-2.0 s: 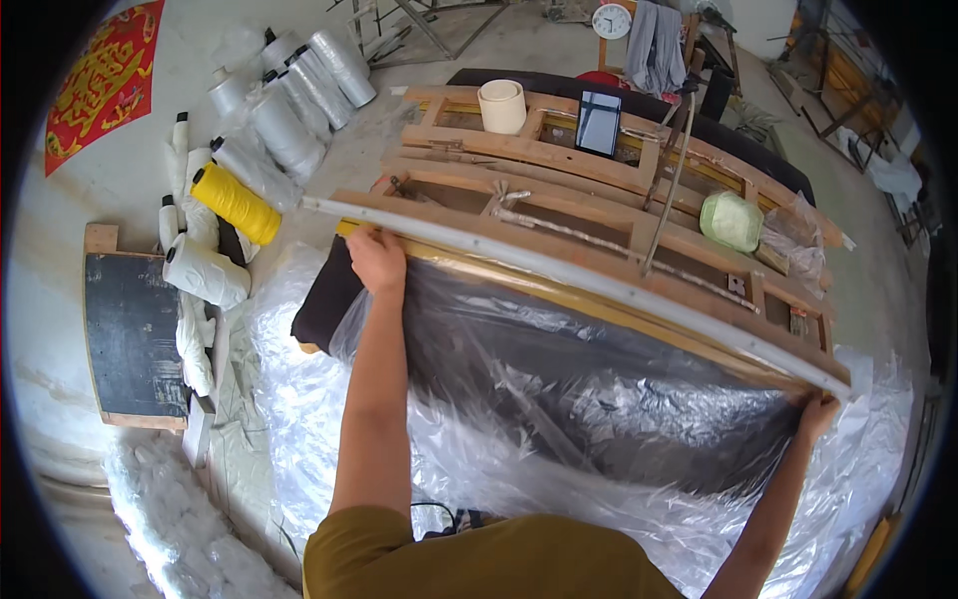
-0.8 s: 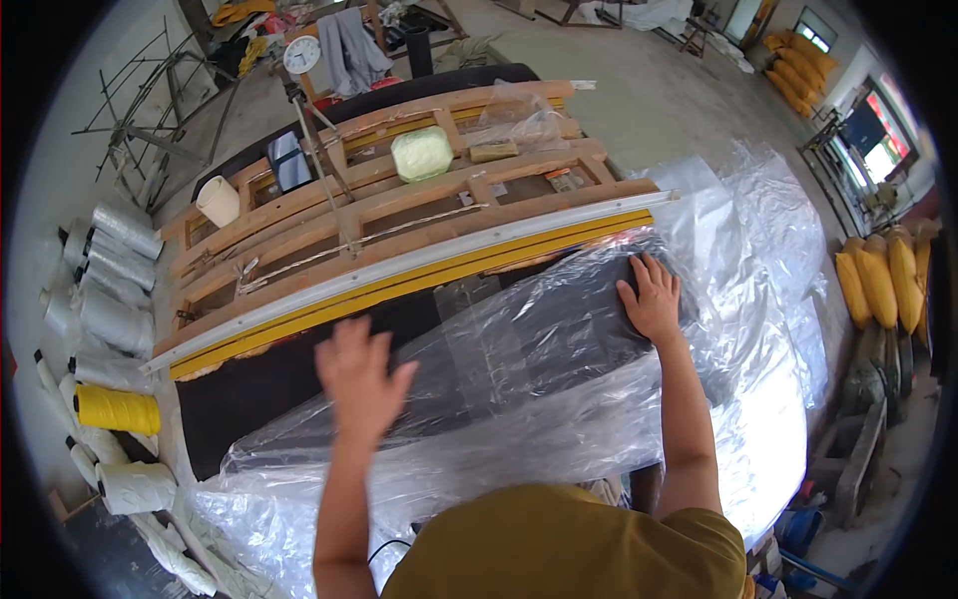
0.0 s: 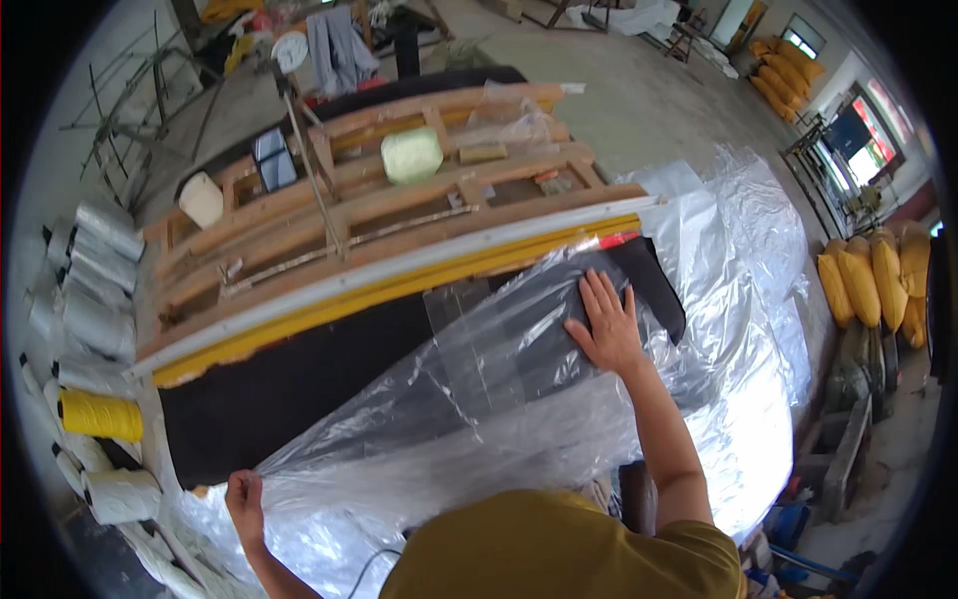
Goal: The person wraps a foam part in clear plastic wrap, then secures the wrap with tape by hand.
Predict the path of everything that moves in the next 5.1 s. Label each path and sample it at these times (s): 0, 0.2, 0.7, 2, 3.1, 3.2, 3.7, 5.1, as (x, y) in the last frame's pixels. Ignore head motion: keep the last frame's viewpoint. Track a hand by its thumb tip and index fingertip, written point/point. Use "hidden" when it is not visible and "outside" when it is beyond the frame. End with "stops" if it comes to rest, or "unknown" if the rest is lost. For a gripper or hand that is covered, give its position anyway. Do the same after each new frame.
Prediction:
clear plastic sheet: (472, 401) (458, 431) (430, 440) (446, 425) (446, 462) (445, 462) (469, 419) (505, 394)
left hand: (252, 478)/(253, 483) (255, 522)/(256, 526) (232, 535)/(235, 531) (199, 493)/(195, 487) (256, 502)/(267, 499) (283, 516)/(294, 512) (314, 515)/(320, 502) (236, 402)/(239, 389)
right hand: (572, 323)/(588, 284) (516, 381)/(519, 330) (506, 280)/(510, 273) (544, 377)/(537, 357) (534, 414)/(532, 405) (522, 422)/(517, 411) (591, 440)/(583, 422) (626, 300)/(648, 261)

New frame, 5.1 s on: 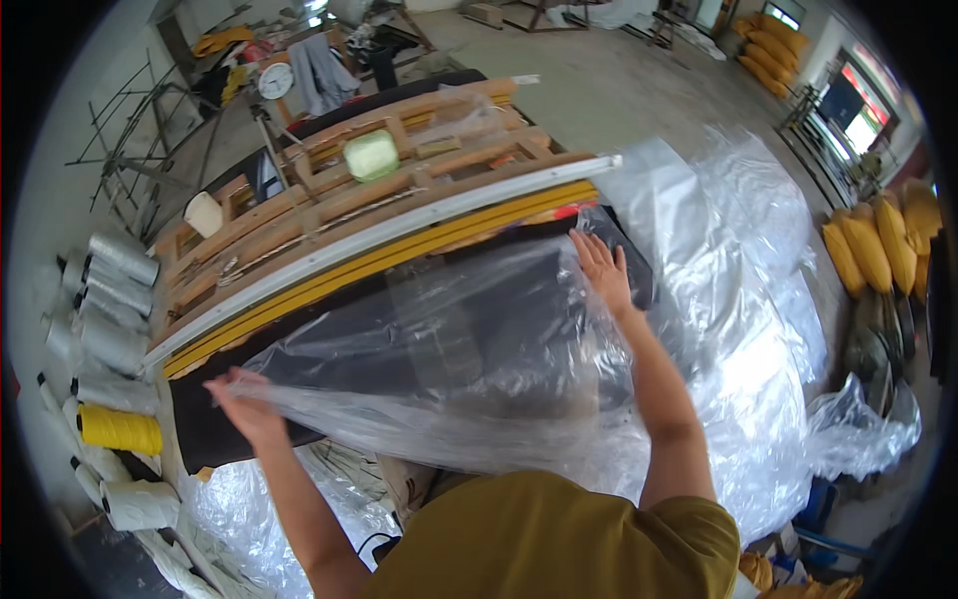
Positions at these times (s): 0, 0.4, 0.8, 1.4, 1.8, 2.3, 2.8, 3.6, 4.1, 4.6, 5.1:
clear plastic sheet: (464, 367) (430, 356) (507, 320) (471, 361) (465, 364) (470, 352) (504, 365) (504, 365) (504, 365) (504, 365) hidden
clear plastic sheet: (696, 270) (696, 270) (696, 270) (691, 237) (683, 258) (690, 236) (748, 253) (745, 257) (609, 281) (425, 401) (428, 320)
left hand: (226, 391)/(229, 380) (203, 402)/(204, 419) (272, 382)/(239, 363) (289, 362)/(259, 353) (282, 365)/(252, 357) (284, 352)/(246, 334) (682, 255)/(685, 242) (566, 323)/(575, 309) (324, 289)/(337, 294) (118, 403)/(98, 360) (258, 392)/(258, 378)
right hand: (576, 265)/(588, 222) (633, 267)/(646, 247) (620, 247)/(637, 243) (689, 300)/(694, 294) (738, 335)/(740, 333) (721, 321)/(715, 321) (662, 336)/(661, 346) (586, 320)/(577, 288) (711, 320)/(699, 300) (490, 410)/(462, 349) (668, 345)/(654, 319)

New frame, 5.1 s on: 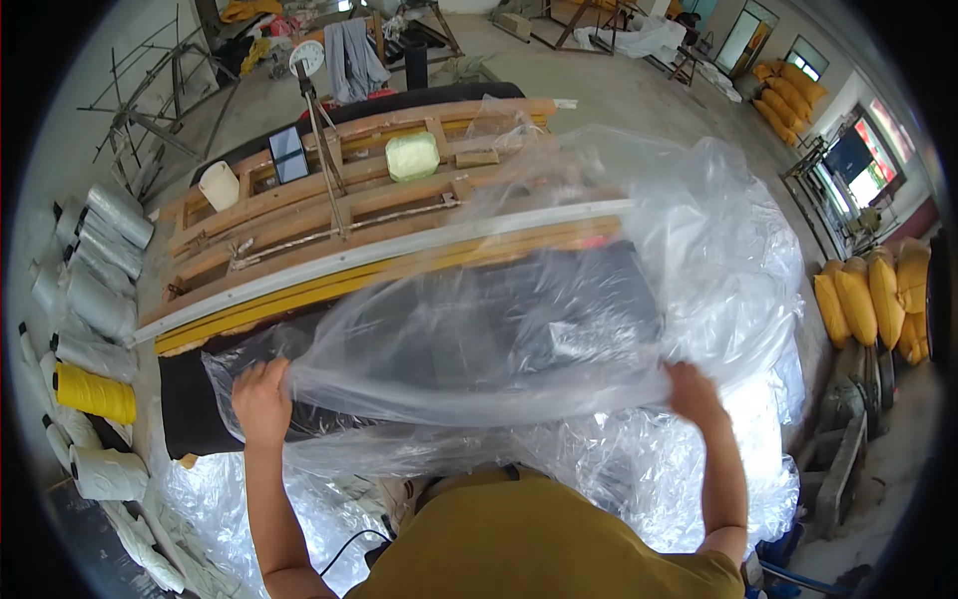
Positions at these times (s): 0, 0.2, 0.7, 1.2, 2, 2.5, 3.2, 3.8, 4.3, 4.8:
clear plastic sheet: (494, 337) (471, 366) (461, 374) (442, 360) (415, 365) (438, 361) (441, 384) (446, 421) (397, 381) (391, 358)
left hand: (276, 378)/(279, 364) (270, 405)/(267, 386) (239, 392)/(229, 390) (300, 372)/(275, 344) (274, 337)/(281, 352) (284, 344)/(284, 349) (175, 397)/(172, 396) (165, 441)/(161, 441) (190, 367)/(186, 366) (189, 345)/(180, 346)
right hand: (678, 384)/(669, 359) (629, 365)/(631, 334) (587, 401)/(617, 375) (641, 295)/(633, 289) (318, 425)/(296, 386) (306, 414)/(295, 369) (525, 310)/(533, 283) (592, 331)/(605, 313) (640, 257)/(646, 257) (636, 223)/(650, 228)

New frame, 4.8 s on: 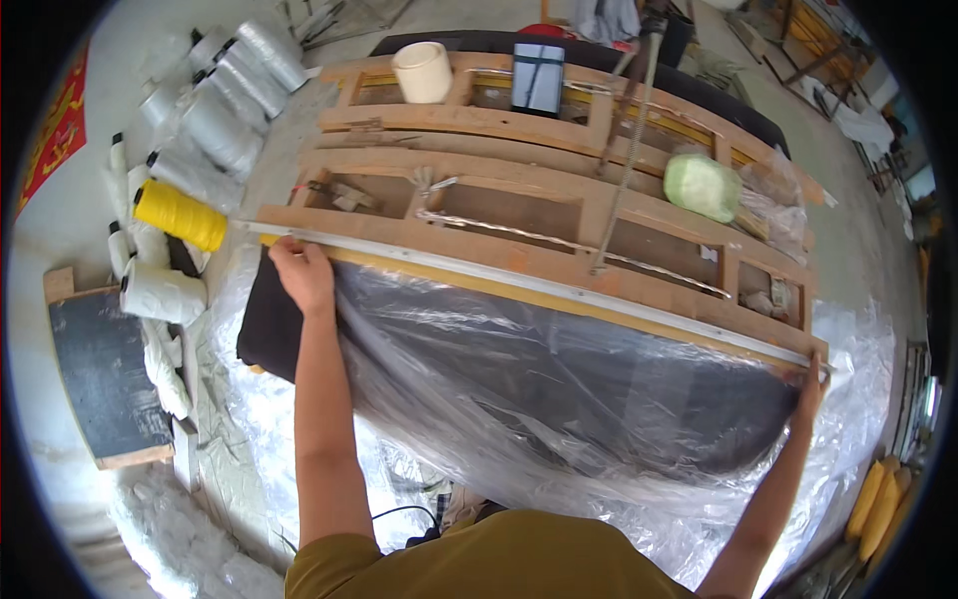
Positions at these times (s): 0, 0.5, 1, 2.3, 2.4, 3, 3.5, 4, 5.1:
clear plastic sheet: (554, 389) (586, 411) (477, 436) (436, 568) (509, 582) (582, 453) (584, 448) (546, 419) (400, 399)
left hand: (301, 250)/(289, 246) (261, 292)/(270, 290) (497, 399)/(487, 354) (86, 508)/(77, 481) (71, 398)/(67, 381) (166, 252)/(173, 249) (274, 286)/(271, 289) (286, 275)/(281, 264) (273, 276)/(283, 288)
right hand: (815, 357)/(818, 363) (777, 393)/(775, 386) (585, 516)/(557, 525) (670, 450)/(664, 440) (770, 490)/(768, 486) (788, 428)/(795, 409) (786, 426)/(802, 414) (813, 416)/(822, 409) (397, 386)/(415, 407)

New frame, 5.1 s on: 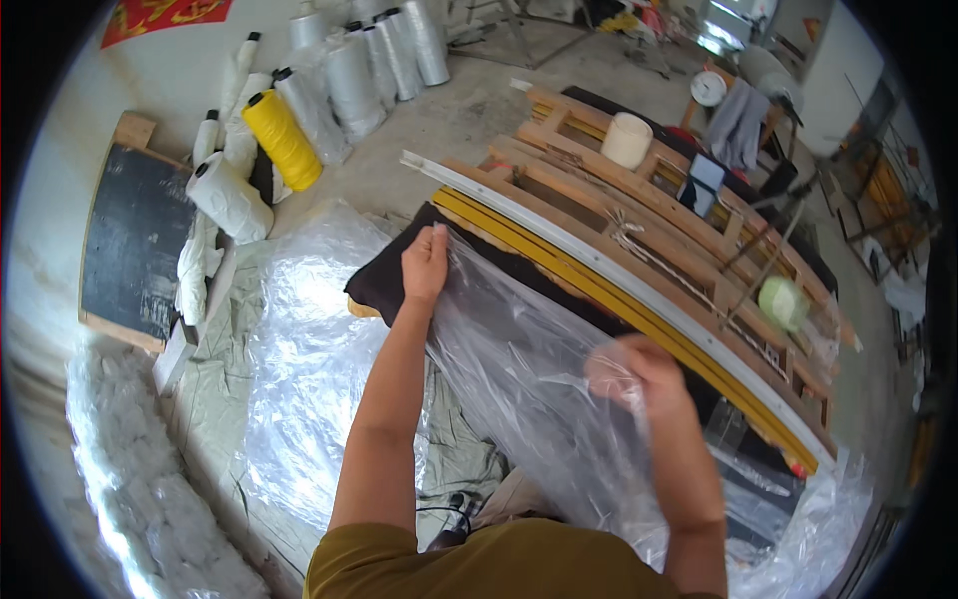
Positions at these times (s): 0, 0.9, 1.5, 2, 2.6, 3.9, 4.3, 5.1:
clear plastic sheet: (554, 382) (746, 566) (605, 486) (687, 507) (567, 483) (605, 421) (646, 435) (663, 521)
left hand: (439, 231)/(436, 246) (434, 225)/(425, 227) (378, 228)/(367, 229) (373, 232)/(361, 236) (346, 232)/(338, 231) (458, 212)/(447, 206) (439, 221)/(429, 211) (683, 464)/(688, 448)

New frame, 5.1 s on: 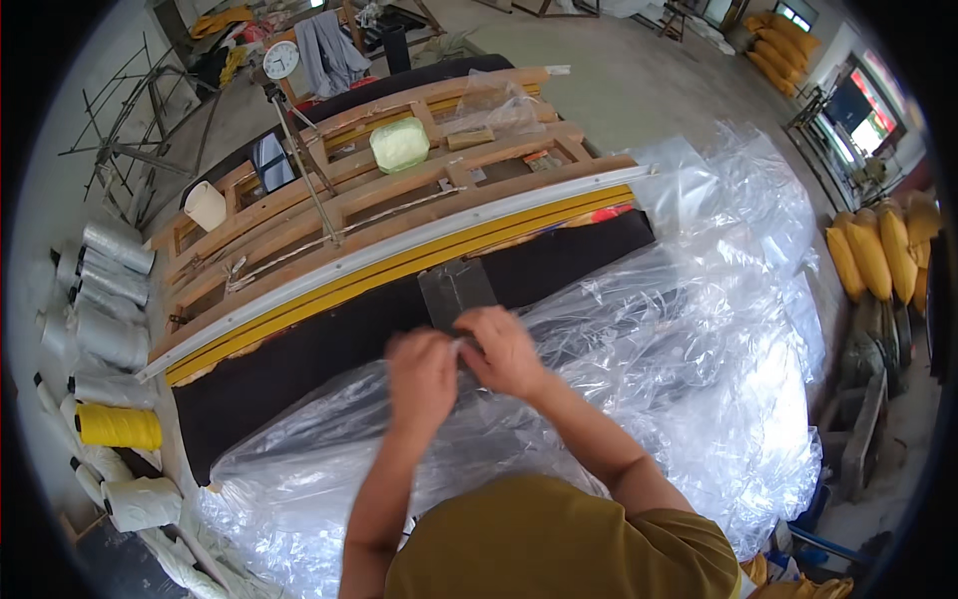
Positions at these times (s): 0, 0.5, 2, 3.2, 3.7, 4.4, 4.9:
clear plastic sheet: (494, 412) (480, 400) (494, 391) (418, 406) (392, 384) (489, 388) (502, 406)
left hand: (454, 358)/(443, 342) (213, 436)/(210, 432) (184, 447)/(181, 450) (192, 454)/(183, 446) (187, 375)/(180, 379) (203, 399)/(190, 397) (454, 364)/(449, 359)
right hand: (467, 341)/(468, 318) (535, 357)/(529, 344) (641, 250)/(639, 239) (668, 201)/(673, 193) (668, 196)/(671, 201) (629, 220)/(632, 214) (520, 329)/(519, 313)

